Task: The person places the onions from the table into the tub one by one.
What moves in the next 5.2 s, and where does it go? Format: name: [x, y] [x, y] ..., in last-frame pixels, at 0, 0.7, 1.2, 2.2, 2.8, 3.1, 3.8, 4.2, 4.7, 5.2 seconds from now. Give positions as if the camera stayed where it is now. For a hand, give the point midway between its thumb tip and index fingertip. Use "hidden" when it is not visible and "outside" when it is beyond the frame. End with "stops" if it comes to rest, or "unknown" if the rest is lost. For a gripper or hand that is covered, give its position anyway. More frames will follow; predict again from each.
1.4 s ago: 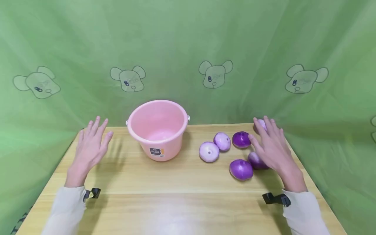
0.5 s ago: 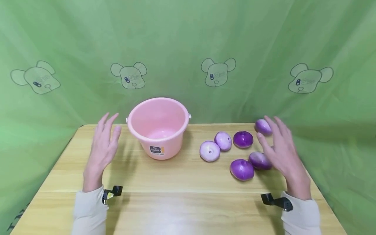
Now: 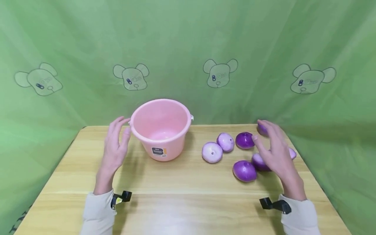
left hand: [140, 124] [149, 129] [155, 133] [158, 140] stops
right hand: [264, 128] [242, 137] [236, 140] [222, 148] [218, 149] [217, 151] [215, 153] [217, 153] stops

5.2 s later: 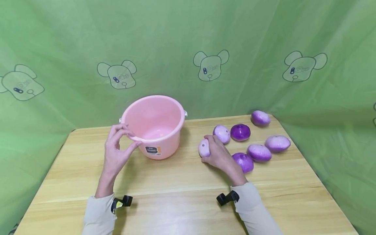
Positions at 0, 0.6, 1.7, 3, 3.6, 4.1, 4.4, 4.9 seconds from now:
pale purple-white onion: [206, 148] [206, 147] [206, 143] [208, 138] [209, 136] [212, 134] [211, 130] [206, 124]
right hand: [213, 147] [213, 146] [213, 142] [214, 137] [215, 135] [218, 131] [217, 127] [211, 121]

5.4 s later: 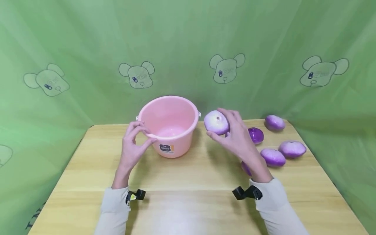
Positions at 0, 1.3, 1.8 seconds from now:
pale purple-white onion: [216, 123] [204, 115] [200, 113]
right hand: [222, 120] [211, 115] [207, 113]

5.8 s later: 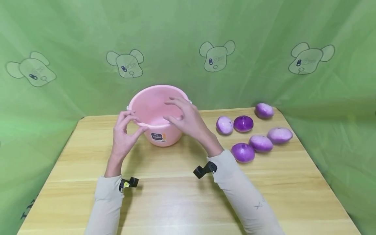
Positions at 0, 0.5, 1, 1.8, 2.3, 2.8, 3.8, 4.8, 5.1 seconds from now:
right hand: [174, 109] [182, 111] [193, 119] [203, 123] [211, 125] [220, 129] [228, 136] [238, 143] [240, 145]

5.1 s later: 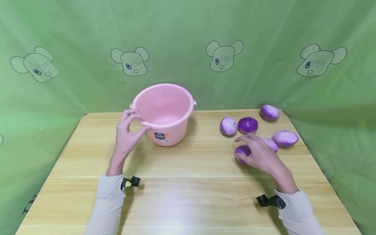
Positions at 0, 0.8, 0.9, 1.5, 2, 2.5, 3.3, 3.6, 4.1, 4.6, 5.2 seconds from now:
deep purple onion: [244, 155] [244, 153] [244, 153] [243, 155] [243, 151] [239, 147] [234, 136] [230, 130] [218, 124] [215, 120] [206, 113]
right hand: [244, 148] [246, 153] [246, 153] [245, 155] [245, 150] [241, 147] [237, 137] [232, 132] [222, 126] [217, 122] [209, 114]

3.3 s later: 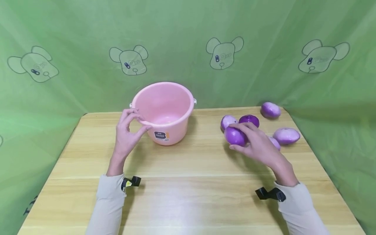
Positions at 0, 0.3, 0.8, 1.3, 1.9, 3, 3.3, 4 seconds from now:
deep purple onion: [236, 135] [231, 130] [219, 124] [215, 120] [206, 112] [196, 103] [194, 102] [185, 101]
right hand: [238, 135] [233, 131] [222, 125] [218, 120] [210, 112] [200, 103] [198, 102] [191, 101]

